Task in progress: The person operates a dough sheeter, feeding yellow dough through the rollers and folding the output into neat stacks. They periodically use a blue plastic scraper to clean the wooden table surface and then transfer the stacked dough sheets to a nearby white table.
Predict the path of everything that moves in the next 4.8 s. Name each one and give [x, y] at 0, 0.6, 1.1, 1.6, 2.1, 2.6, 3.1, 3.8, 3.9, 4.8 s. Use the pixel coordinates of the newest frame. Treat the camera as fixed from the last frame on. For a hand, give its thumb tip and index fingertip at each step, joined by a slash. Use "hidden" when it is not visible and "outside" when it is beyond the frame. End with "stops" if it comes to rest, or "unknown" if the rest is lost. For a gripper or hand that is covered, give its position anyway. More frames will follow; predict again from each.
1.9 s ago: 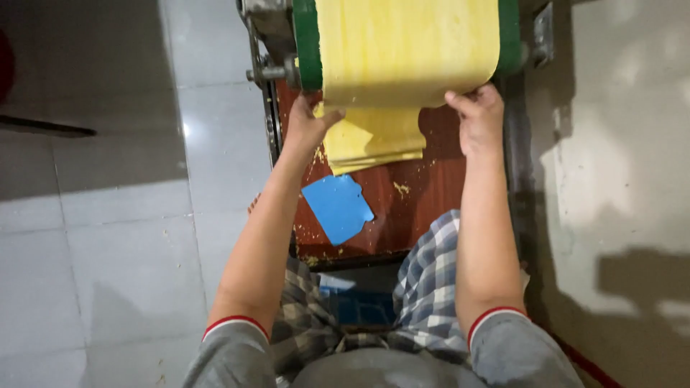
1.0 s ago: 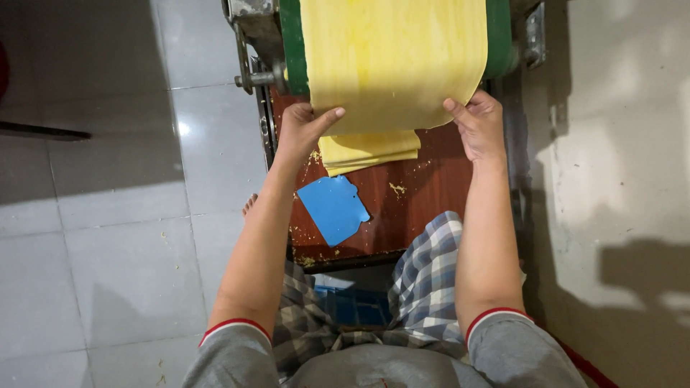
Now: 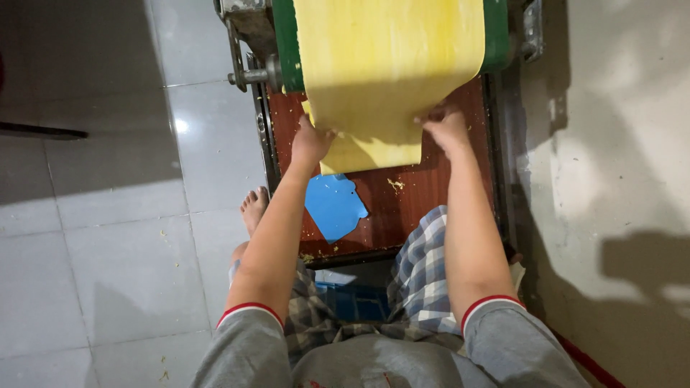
blue plastic scraper: [334, 206] [334, 206] [334, 206] [334, 206] [334, 206] [336, 214] [463, 182] [475, 153] [474, 146] [369, 188]
left hand: [336, 133]/[308, 118] [338, 102]/[332, 106] [339, 103]/[335, 101] [342, 118]/[331, 121] [319, 145]/[308, 141] [323, 214]/[306, 200] [370, 186]/[365, 153] [377, 185]/[382, 143] [381, 158]/[392, 145] [312, 130]/[316, 127]
right hand: [415, 123]/[424, 112] [437, 90]/[451, 83] [438, 91]/[449, 84] [422, 102]/[428, 102] [413, 139]/[441, 125] [340, 220]/[363, 192] [461, 199]/[476, 200] [469, 182]/[473, 165] [467, 179]/[474, 158] [374, 212]/[365, 190]

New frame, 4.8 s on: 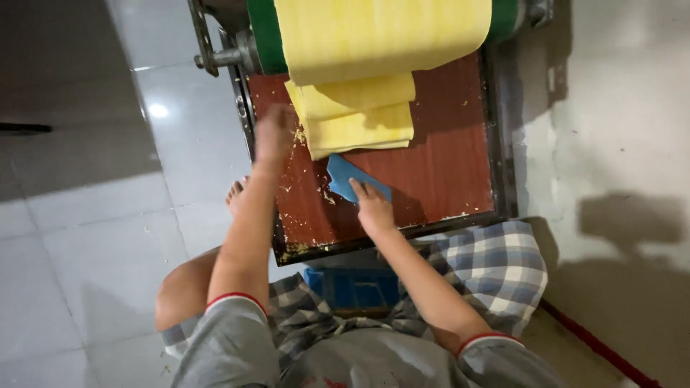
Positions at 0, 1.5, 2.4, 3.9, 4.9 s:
blue plastic scraper: [354, 180] [358, 208] [348, 190] [306, 218] [306, 218]
left hand: [291, 117]/[295, 114] [353, 208]/[346, 184] [257, 150]/[234, 126] [315, 123]/[304, 129] [323, 93]/[320, 88]
right hand: [361, 202]/[351, 179] [354, 225]/[362, 214] [355, 176]/[370, 165] [416, 94]/[429, 94] [450, 71]/[455, 57]

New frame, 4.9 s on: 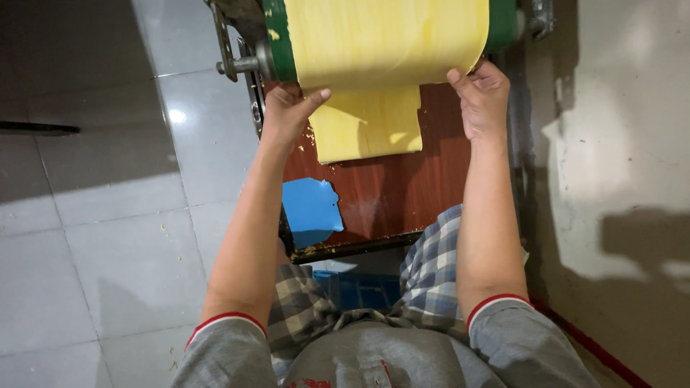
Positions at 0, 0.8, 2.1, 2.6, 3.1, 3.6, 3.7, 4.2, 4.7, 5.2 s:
yellow dough sheet: [379, 67] [381, 72] [380, 79] [379, 80] [381, 69] [381, 74] [384, 74] [381, 80] [382, 83] [375, 85]
left hand: [329, 91]/[327, 86] [328, 91]/[328, 83] [332, 133]/[315, 136] [334, 142]/[317, 146] [330, 103]/[315, 79] [335, 96]/[337, 98] [333, 91]/[323, 111] [336, 112]/[315, 132] [335, 134]/[328, 139] [322, 132]/[315, 142]
right hand: [451, 71]/[455, 58] [446, 76]/[451, 63] [408, 122]/[413, 117] [397, 132]/[414, 124] [433, 84]/[484, 68] [453, 73]/[458, 74] [445, 78]/[457, 89] [419, 111]/[428, 103] [401, 128]/[414, 131] [416, 130]/[430, 107]

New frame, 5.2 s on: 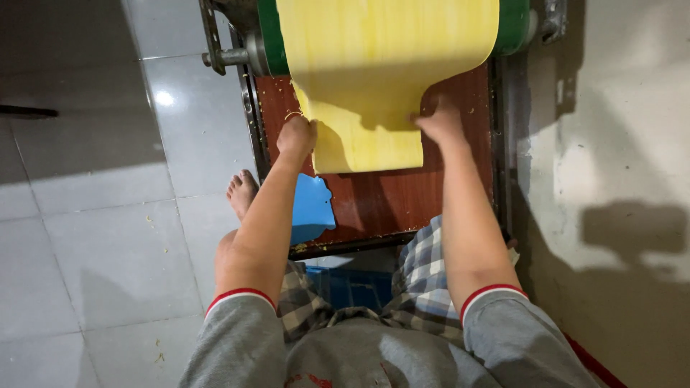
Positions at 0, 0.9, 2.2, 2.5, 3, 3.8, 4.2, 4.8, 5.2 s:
yellow dough sheet: [375, 75] [383, 82] [375, 163] [385, 160] [453, 342] hidden hidden hidden hidden
left hand: [318, 122]/[310, 132] [344, 104]/[306, 126] [336, 121]/[325, 124] [355, 136]/[340, 132] [336, 373]/[337, 309] unknown
right hand: [416, 124]/[431, 101] [430, 84]/[446, 54] [396, 127]/[409, 121] [421, 135]/[435, 130] [553, 387]/[553, 344] unknown

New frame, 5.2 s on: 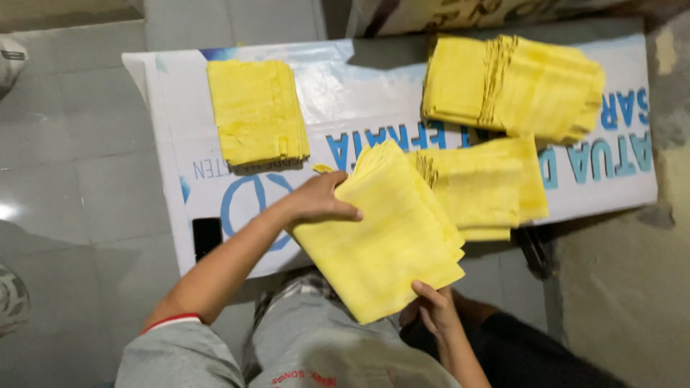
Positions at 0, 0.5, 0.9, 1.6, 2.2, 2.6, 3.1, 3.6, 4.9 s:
yellow dough sheet: [383, 232] [372, 113] [364, 91] [362, 104] [378, 104] [377, 98] [349, 100] [349, 100] hidden
left hand: [361, 217]/[348, 179] [374, 76]/[366, 62] [385, 114]/[372, 75] [334, 109]/[323, 127] [353, 114]/[335, 127] [321, 229]/[315, 222] [297, 345]/[296, 341] outside outside
right hand: [413, 285]/[424, 254] [382, 172]/[383, 168] [375, 125]/[384, 107] [376, 105]/[405, 100] [403, 110]/[416, 107] [403, 97]/[420, 74] [373, 120]/[381, 97] [263, 296]/[261, 277] outside

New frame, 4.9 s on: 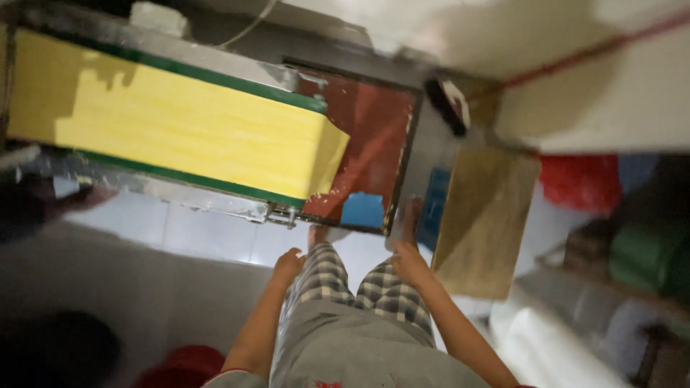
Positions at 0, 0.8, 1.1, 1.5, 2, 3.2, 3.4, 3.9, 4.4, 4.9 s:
blue plastic scraper: [363, 210] [363, 210] [361, 208] [369, 171] [383, 123] [339, 148] [325, 168] [377, 174] [378, 136] [376, 161]
yellow dough sheet: [183, 121] [183, 121] [183, 121] [183, 121] [183, 121] [301, 139] [301, 139] [314, 145] [309, 142] [309, 142]
left hand: [307, 255]/[301, 251] [324, 211]/[319, 215] [308, 189]/[303, 191] [310, 185]/[300, 178] [351, 178]/[338, 176] [313, 155]/[312, 150] [310, 153]/[309, 146] [346, 166]/[340, 160] [379, 190]/[353, 193] [385, 167]/[361, 166]
right hand: [388, 260]/[388, 245] [374, 203]/[372, 181] [376, 204]/[361, 182] [379, 166]/[378, 160] [401, 122]/[390, 117] [351, 153]/[342, 151] [334, 176]/[326, 180] [409, 167]/[381, 172] [384, 136]/[385, 126] [381, 167]/[381, 162]

